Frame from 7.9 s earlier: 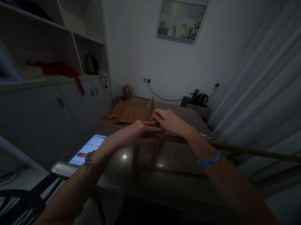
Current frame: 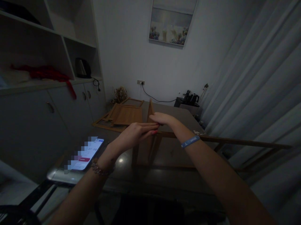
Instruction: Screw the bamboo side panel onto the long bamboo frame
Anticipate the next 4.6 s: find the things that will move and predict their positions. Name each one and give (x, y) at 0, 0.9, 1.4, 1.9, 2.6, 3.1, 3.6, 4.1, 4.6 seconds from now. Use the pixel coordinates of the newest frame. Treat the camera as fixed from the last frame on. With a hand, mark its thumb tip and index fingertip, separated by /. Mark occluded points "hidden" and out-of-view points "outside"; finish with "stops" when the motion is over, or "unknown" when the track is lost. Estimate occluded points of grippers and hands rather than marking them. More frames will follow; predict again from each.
small screw: hidden hidden (172, 150) (172, 150) hidden hidden (157, 138) (157, 136) hidden
right hand: (150, 117)/(154, 126) (155, 110)/(156, 115) (187, 161)/(178, 161) (174, 152)/(171, 149) (170, 148)/(170, 149) (167, 154)/(165, 153) (161, 140)/(159, 140) (158, 137)/(159, 137) (160, 135)/(168, 127)

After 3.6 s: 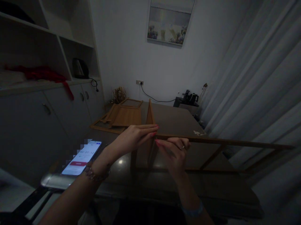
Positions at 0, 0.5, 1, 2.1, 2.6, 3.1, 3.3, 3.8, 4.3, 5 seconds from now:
left hand: (153, 136)/(160, 128) (153, 136)/(159, 128) (154, 140)/(160, 129) stops
right hand: (160, 143)/(158, 143) (157, 139)/(158, 140) (159, 137)/(168, 129) (162, 154)/(159, 152) unknown

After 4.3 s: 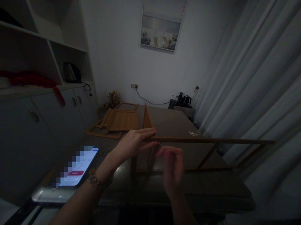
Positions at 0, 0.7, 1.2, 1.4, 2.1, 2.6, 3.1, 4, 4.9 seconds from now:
right hand: (168, 154)/(165, 154) (163, 155)/(161, 155) (162, 155)/(157, 155) (163, 155)/(157, 155) (163, 155)/(157, 155) (161, 155)/(157, 152) (158, 158)/(157, 152) (159, 156)/(153, 151) (153, 158)/(155, 156)

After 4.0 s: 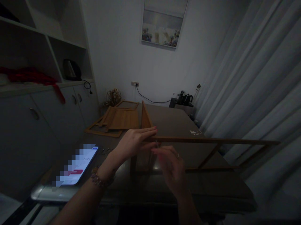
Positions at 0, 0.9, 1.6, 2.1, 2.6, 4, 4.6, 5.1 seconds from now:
right hand: (160, 156)/(154, 151) (154, 158)/(156, 156) (152, 156)/(149, 155) (159, 151)/(157, 145) (161, 154)/(159, 147) (152, 156)/(149, 151) (154, 150)/(151, 143) (168, 151)/(163, 142)

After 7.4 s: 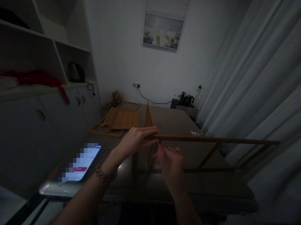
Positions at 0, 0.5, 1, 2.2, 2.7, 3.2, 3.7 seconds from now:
right hand: (160, 148)/(157, 161) (158, 157)/(153, 149) (159, 146)/(160, 142) (156, 154)/(153, 147) (158, 147)/(158, 148) (161, 151)/(161, 150) (159, 147)/(161, 159)

